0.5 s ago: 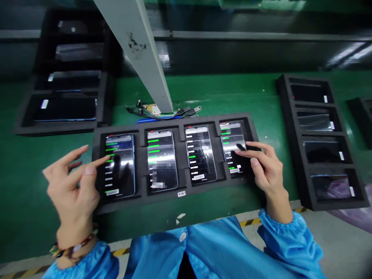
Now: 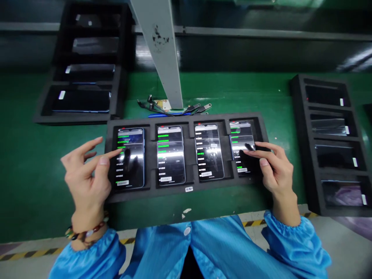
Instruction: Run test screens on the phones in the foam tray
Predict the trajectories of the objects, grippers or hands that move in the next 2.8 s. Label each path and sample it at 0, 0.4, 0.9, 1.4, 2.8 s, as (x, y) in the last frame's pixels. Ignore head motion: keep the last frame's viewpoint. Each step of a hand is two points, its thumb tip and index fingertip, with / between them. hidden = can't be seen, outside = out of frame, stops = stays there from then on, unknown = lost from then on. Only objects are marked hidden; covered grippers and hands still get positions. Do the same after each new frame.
left hand: (108, 157)/(118, 148) (108, 159)/(119, 151) (106, 158)/(120, 151) (97, 159)/(108, 146) unknown
right hand: (261, 160)/(249, 153) (226, 170)/(213, 162) (225, 166)/(215, 157) (197, 178)/(179, 169) (269, 152)/(261, 141)

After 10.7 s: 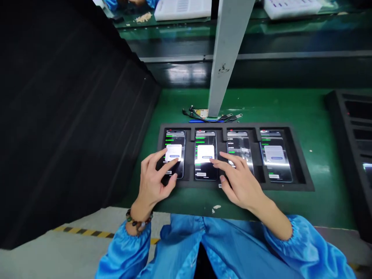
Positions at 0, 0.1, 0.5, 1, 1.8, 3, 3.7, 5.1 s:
black foam tray with four phones: (222, 157) (222, 157) (222, 157) (222, 157) (222, 152) (222, 152) (223, 150) (219, 148)
left hand: (172, 172)/(177, 160) (172, 173)/(177, 161) (169, 169)/(173, 152) (164, 154)/(164, 139) (175, 113)/(174, 120) (171, 128)/(163, 121) (169, 132)/(164, 123) (171, 141)/(164, 125)
right hand: (224, 176)/(211, 165) (224, 175)/(211, 164) (276, 172)/(266, 159) (313, 166)/(302, 154) (293, 123)/(280, 118) (273, 168)/(261, 158) (259, 165)/(246, 156) (220, 165)/(207, 154)

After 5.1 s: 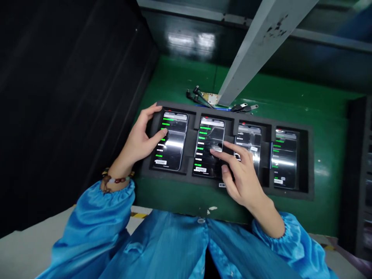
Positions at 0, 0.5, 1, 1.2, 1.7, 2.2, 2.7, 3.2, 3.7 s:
left hand: (168, 131)/(161, 108) (168, 145)/(162, 111) (165, 130)/(162, 109) (150, 150)/(143, 123) unknown
right hand: (225, 167)/(213, 154) (234, 171)/(220, 157) (321, 162)/(319, 148) (323, 163)/(319, 149) (317, 166)/(308, 152) (307, 183)/(299, 172) (277, 185)/(266, 173) (245, 178)/(231, 163) (337, 183)/(335, 166)

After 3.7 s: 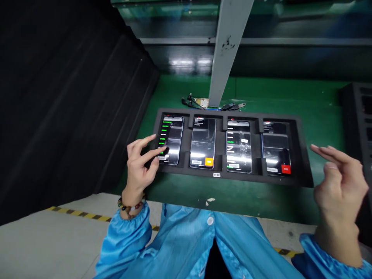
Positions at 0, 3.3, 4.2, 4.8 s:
black foam tray with four phones: hidden hidden (236, 173) (220, 152)
smartphone: hidden hidden (294, 175) (273, 152)
right hand: (325, 164)/(320, 147) (185, 207)/(177, 166) (326, 173)/(311, 166) (275, 159)/(284, 143)

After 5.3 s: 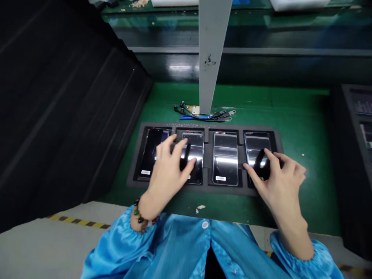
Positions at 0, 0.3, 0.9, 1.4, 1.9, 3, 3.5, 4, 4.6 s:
smartphone: (192, 157) (192, 156) (189, 166) (187, 168) (187, 168) (188, 165) (187, 167) stops
smartphone: (226, 159) (226, 159) (226, 159) (225, 159) (224, 168) stops
smartphone: (259, 160) (258, 160) (257, 160) (262, 172) stops
left hand: (190, 157)/(186, 139) (202, 152)/(201, 136) (200, 160)/(198, 144) (180, 113)/(188, 107) (186, 111)/(188, 111) (200, 156)/(199, 143) (183, 167)/(187, 157) (173, 170)/(180, 163) (179, 167)/(188, 158)
right hand: (248, 166)/(266, 149) (248, 161)/(260, 147) (248, 157)/(257, 143) (211, 159)/(222, 142) (217, 168)/(223, 152) (249, 172)/(258, 159) (289, 194)/(289, 177) (277, 183)/(276, 167) (249, 176)/(235, 165)

